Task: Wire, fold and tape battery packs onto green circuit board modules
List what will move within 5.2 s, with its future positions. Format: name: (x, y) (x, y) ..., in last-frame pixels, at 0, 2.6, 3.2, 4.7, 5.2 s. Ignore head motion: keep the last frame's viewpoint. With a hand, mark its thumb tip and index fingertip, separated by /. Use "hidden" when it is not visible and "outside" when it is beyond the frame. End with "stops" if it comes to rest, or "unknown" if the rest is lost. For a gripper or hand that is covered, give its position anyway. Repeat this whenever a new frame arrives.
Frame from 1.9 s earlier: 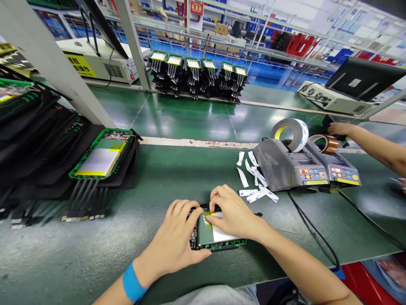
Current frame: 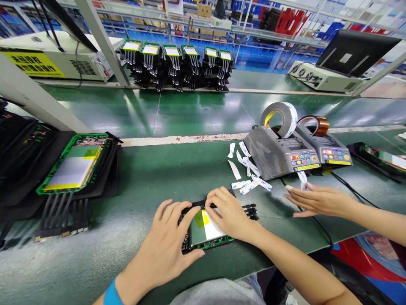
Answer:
green circuit board module with taped battery: (211, 229) (201, 227) stops
piece of yellow tape: hidden (325, 167) (205, 215) (203, 217) (205, 219)
left hand: (200, 247)/(199, 211) (174, 215)/(179, 197) (190, 238)/(190, 215) (194, 234)/(191, 216) (194, 236)/(191, 216)
right hand: (208, 206)/(208, 210) (334, 167)/(332, 172) (206, 221)/(206, 219) (197, 219)/(198, 212) (199, 219)/(198, 216)

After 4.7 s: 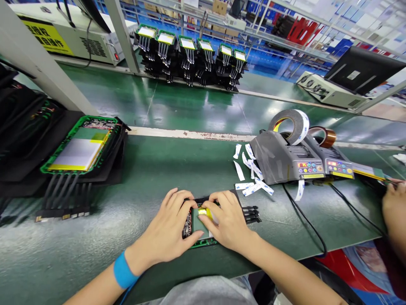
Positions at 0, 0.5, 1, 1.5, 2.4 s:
left hand: (198, 229)/(197, 211) (198, 231)/(196, 211) (198, 230)/(197, 211) (198, 230)/(203, 211) (200, 250)/(200, 207)
right hand: (202, 215)/(203, 208) (205, 215)/(204, 212) (203, 214)/(203, 209) (205, 218)/(208, 205) (204, 238)/(206, 204)

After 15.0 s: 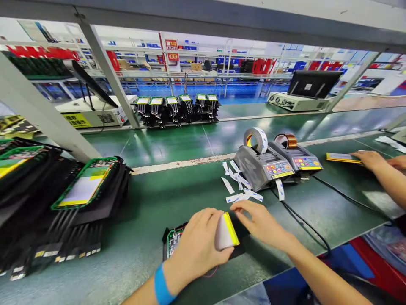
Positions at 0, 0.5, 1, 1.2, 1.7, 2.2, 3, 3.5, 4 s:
green circuit board module with red wires: (190, 241) (198, 245) (197, 244) (199, 248) (199, 242) (201, 238) (201, 238) (202, 237) hidden
silver battery pack with yellow edges: (225, 232) (136, 267) (142, 264) stops
left hand: (225, 248)/(225, 216) (113, 287)/(118, 241) (199, 216)/(205, 224) (223, 233)/(220, 236) (208, 209)/(204, 218) (184, 252)/(196, 238) (180, 264)/(208, 251) (193, 264)/(204, 258) unknown
right hand: (237, 213)/(231, 213) (226, 242)/(229, 243) (225, 242)/(223, 245) (226, 246)/(225, 249) (226, 239)/(222, 245) (224, 237)/(222, 242) (230, 256)/(232, 249) (229, 255)/(227, 247) (282, 193)/(281, 188)

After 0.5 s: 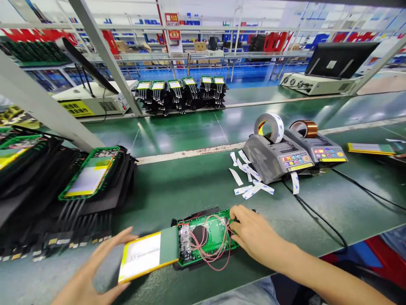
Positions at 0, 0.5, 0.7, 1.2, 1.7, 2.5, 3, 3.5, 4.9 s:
green circuit board module with red wires: (206, 237) (206, 238) (207, 241) (207, 236) (210, 231) (209, 231) (210, 229) hidden (204, 234)
strip of white-backed double-sided tape: (295, 183) (295, 183) (295, 183) (295, 183) (295, 183) (295, 183) (295, 183) (294, 180) (217, 239)
left hand: (124, 272)/(126, 230) (207, 209)/(213, 217) (232, 226)/(228, 229) (216, 202)/(213, 211) (192, 245)/(204, 232) (188, 255)/(216, 243) (202, 255)/(213, 249) unknown
right hand: (234, 234)/(237, 236) (234, 235)/(231, 238) (235, 238)/(234, 242) (236, 233)/(231, 237) (233, 230)/(230, 235) (240, 249)/(240, 241) (239, 248)/(235, 240) (298, 186)/(296, 181) (215, 245)/(214, 232)

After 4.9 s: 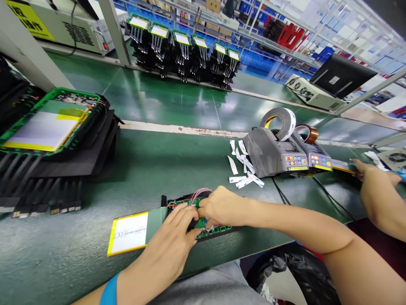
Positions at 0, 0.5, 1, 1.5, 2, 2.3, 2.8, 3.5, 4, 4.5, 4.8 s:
left hand: (194, 235)/(204, 233) (193, 236)/(201, 236) (192, 236)/(202, 235) (193, 235)/(203, 235) (193, 236)/(203, 236) (192, 237)/(202, 237) (193, 237)/(201, 238) (195, 236)/(203, 236) (196, 236)/(205, 235) (206, 241)/(212, 230) (207, 203)/(206, 202)
right hand: (207, 228)/(205, 216) (206, 232)/(203, 212) (203, 201)/(197, 185) (208, 208)/(207, 211) (204, 209)/(206, 209) (202, 208)/(204, 207) (213, 206)/(209, 207) (210, 206)/(210, 206) (235, 229)/(236, 233) (230, 205)/(227, 183) (223, 210)/(217, 197)

